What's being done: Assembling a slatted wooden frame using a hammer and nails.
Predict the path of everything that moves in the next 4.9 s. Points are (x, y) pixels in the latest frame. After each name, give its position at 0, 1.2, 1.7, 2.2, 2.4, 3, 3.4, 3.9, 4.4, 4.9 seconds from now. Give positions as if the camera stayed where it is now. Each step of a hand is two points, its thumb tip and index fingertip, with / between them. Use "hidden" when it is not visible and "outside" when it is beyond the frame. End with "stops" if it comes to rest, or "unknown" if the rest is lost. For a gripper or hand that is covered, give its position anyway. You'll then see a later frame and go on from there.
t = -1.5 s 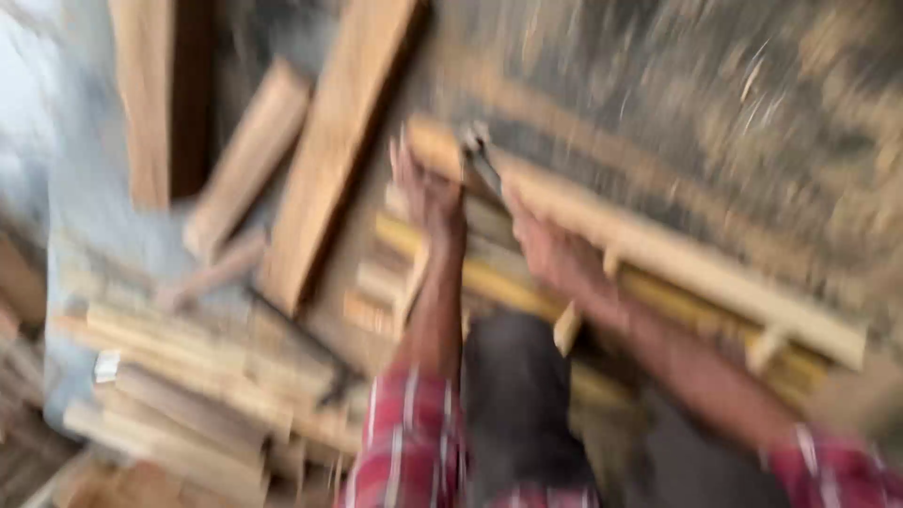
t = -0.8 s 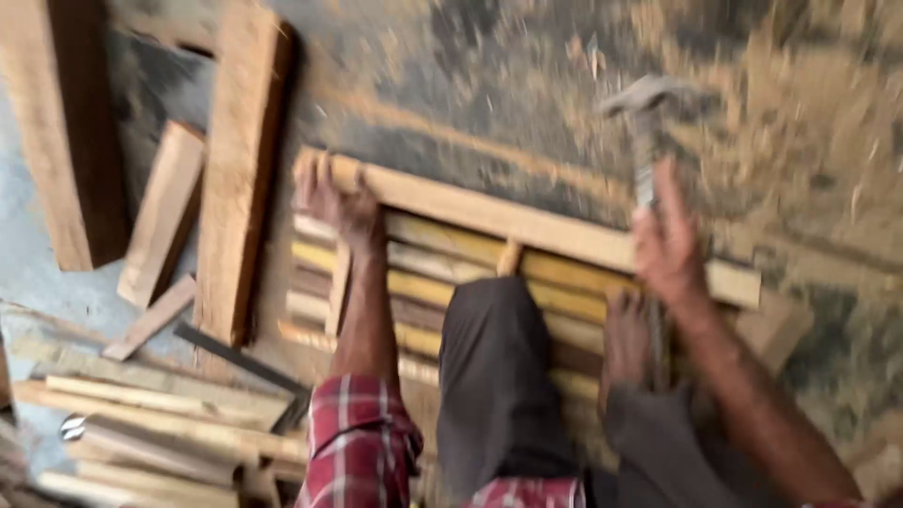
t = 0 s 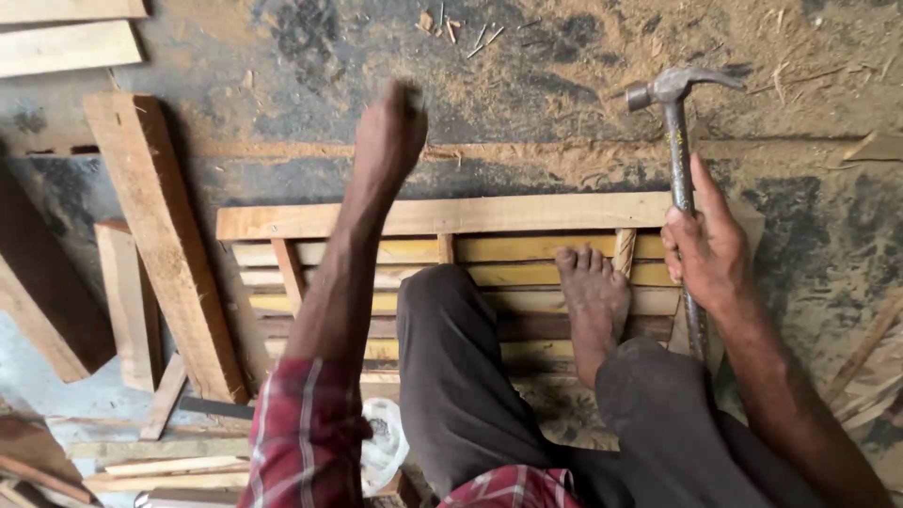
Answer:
claw hammer: (683, 190) (743, 285) (710, 288) (692, 279) (684, 270) (736, 250) (727, 283) (647, 293) (694, 289) (693, 269)
small steel nail: hidden hidden (612, 205) (609, 219) (609, 220) (608, 223) hidden hidden hidden hidden
left hand: (410, 104)/(409, 94) (498, 104)/(491, 103) (606, 222)/(609, 214) (607, 228)/(609, 216) (607, 228)/(608, 218) (573, 186)/(587, 185) (573, 176)/(582, 175) (569, 174)/(573, 166) (566, 178)/(572, 167) (513, 117)/(500, 109)
right hand: (669, 216)/(695, 160) (725, 312)/(758, 256) (707, 323)/(723, 273) (701, 312)/(702, 262) (692, 311)/(692, 261) (708, 319)/(718, 268) (693, 319)/(713, 272) (665, 312)/(669, 269) (663, 315)/(692, 271) (672, 308)/(699, 261)

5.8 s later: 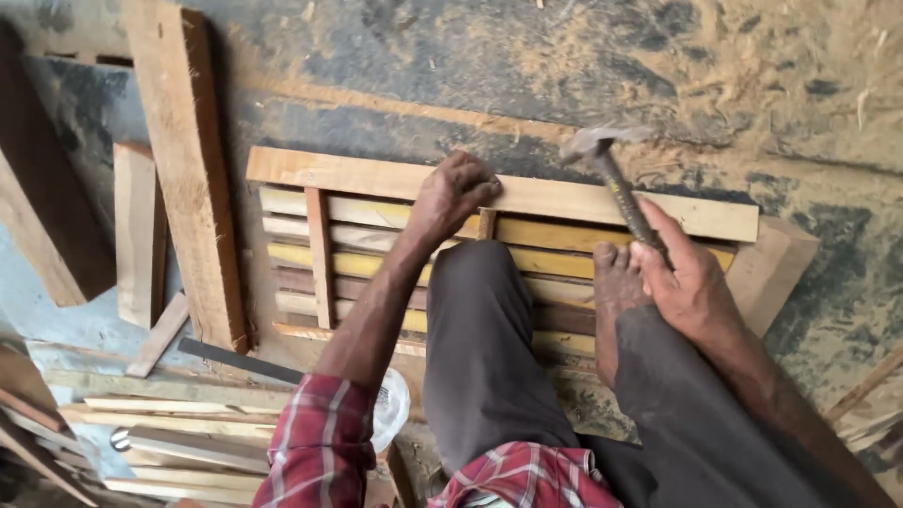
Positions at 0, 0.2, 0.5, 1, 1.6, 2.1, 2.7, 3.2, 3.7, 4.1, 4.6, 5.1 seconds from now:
claw hammer: (638, 223) (596, 217) (564, 207) (597, 152) (573, 175) (537, 220) (645, 224) (705, 206) (452, 243) (337, 239) (338, 227) (296, 212)
left hand: (491, 185)/(490, 178) (490, 186)/(488, 179) (487, 183)/(488, 179) (466, 167)/(471, 154) (451, 162)/(456, 147) (453, 155)/(456, 140) (528, 77)/(518, 57) (517, 54)/(509, 37) (294, 241)/(290, 235) (308, 234)/(303, 228) (304, 241)/(296, 230) (303, 254)/(264, 229)
right hand: (637, 253)/(642, 197) (600, 248)/(597, 189) (577, 234)/(559, 186) (589, 213)/(577, 154) (569, 237)/(551, 199) (554, 250)/(539, 213) (631, 237)/(635, 185) (691, 233)/(703, 178) (463, 259)/(441, 212) (364, 255)/(325, 223) (363, 247)/(320, 214) (336, 250)/(282, 216)

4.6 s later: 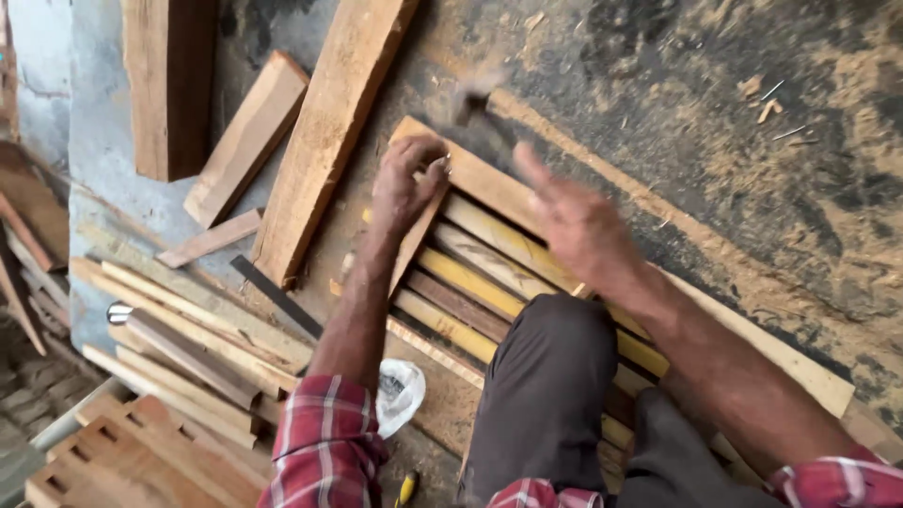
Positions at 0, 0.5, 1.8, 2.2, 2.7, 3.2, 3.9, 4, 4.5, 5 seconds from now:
claw hammer: (525, 169) (511, 131) (495, 138) (553, 143) (456, 201) (508, 174) (490, 185) (497, 185) (492, 209) outside
left hand: (437, 162)/(434, 147) (418, 174)/(402, 130) (430, 157)/(409, 115) (425, 140)/(405, 105) (416, 143)/(387, 124) (410, 142)/(385, 105) (411, 129)/(390, 87) (407, 122)/(386, 87) (411, 107)/(386, 71) (451, 81)/(414, 44)
right hand: (532, 202)/(522, 146) (523, 193)/(511, 130) (498, 192)/(491, 136) (498, 216)/(491, 164) (474, 232)/(460, 188) (505, 221)/(507, 169) (493, 211)/(489, 159) (495, 208)/(491, 157) (505, 215)/(512, 162) (881, 461)/outside

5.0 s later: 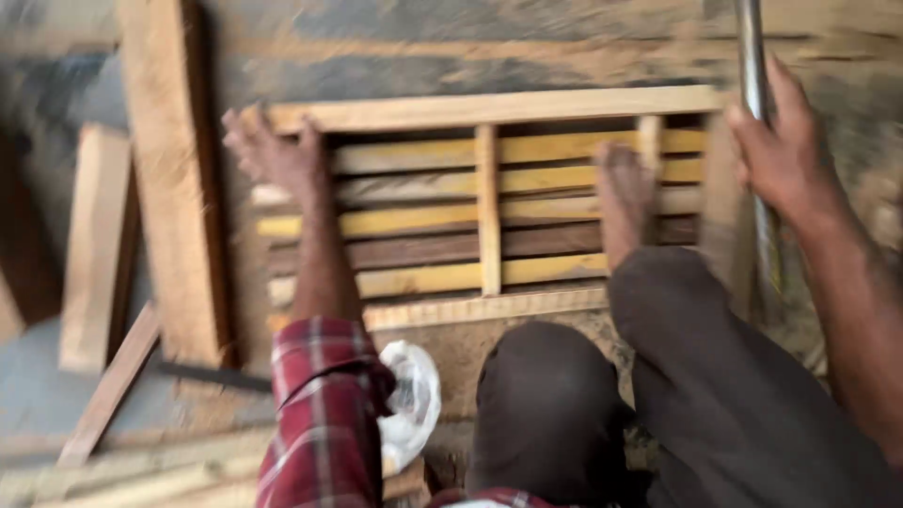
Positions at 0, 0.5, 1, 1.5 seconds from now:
claw hammer: (758, 120) (850, 370) (867, 385) hidden
slatted wooden frame: (487, 209) (487, 209) (548, 187) (592, 235)
left hand: (304, 119)/(260, 106) (387, 178)/(349, 142) (588, 365)/(586, 346) (512, 301)/(534, 262)
right hand: (725, 119)/(764, 59) (834, 379)/(871, 355) (788, 314)/(834, 290) (828, 299)/(868, 277)

